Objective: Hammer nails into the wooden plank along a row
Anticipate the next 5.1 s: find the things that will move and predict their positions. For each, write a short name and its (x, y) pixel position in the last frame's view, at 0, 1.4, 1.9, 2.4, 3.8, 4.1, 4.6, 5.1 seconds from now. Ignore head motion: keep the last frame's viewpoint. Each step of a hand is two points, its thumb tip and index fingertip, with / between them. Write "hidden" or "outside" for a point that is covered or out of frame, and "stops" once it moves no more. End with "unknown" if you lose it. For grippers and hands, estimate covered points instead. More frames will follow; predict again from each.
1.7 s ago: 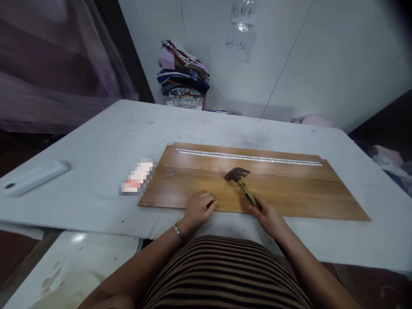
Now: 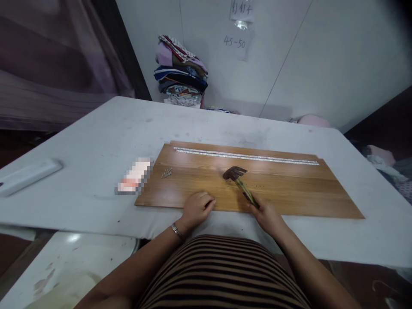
claw hammer with yellow-black handle: (241, 185) (244, 187) (249, 186) (252, 183) (255, 187) (254, 187) (249, 188) (249, 187)
left hand: (214, 200)/(212, 205) (165, 171)/(167, 173) (172, 173)/(167, 177) (169, 166)/(169, 166) (227, 178)/(229, 180) (228, 180)/(229, 182) (228, 182)/(231, 179) (208, 184)/(210, 180)
right hand: (248, 204)/(243, 192) (251, 205)/(245, 196) (254, 204)/(250, 195) (256, 202)/(251, 192) (260, 207)/(254, 197) (259, 207)/(254, 196) (256, 207)/(250, 196) (254, 206)/(249, 194)

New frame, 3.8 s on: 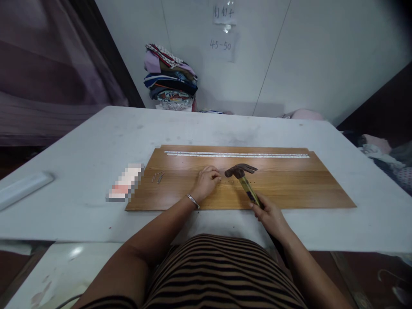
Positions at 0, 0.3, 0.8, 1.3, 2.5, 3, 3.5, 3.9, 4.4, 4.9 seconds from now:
left hand: (220, 177)/(221, 180) (220, 179)/(222, 181) (220, 181)/(223, 179) (200, 185)/(202, 181) (198, 193)/(198, 196) (198, 193)/(198, 197) (197, 193)/(197, 197) (210, 188)/(211, 188) (222, 181)/(223, 181) (221, 181)/(222, 182)

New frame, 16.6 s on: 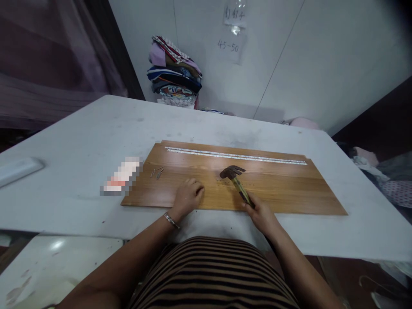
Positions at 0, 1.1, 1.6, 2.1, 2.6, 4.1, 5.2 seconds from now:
left hand: (202, 189)/(202, 191) (202, 189)/(203, 191) (202, 189)/(203, 191) (202, 189)/(203, 191) (201, 189)/(202, 191) (159, 171)/(158, 172) (158, 170)/(155, 172)

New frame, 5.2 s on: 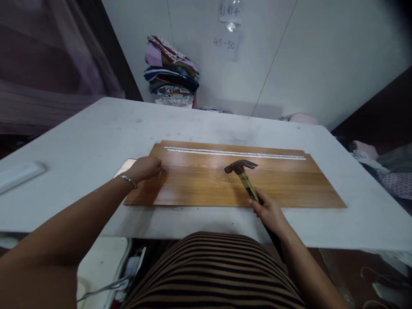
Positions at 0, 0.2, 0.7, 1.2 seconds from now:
left hand: (159, 170)/(156, 172) (160, 170)/(156, 172) (152, 166)/(153, 167) (152, 165)/(156, 166)

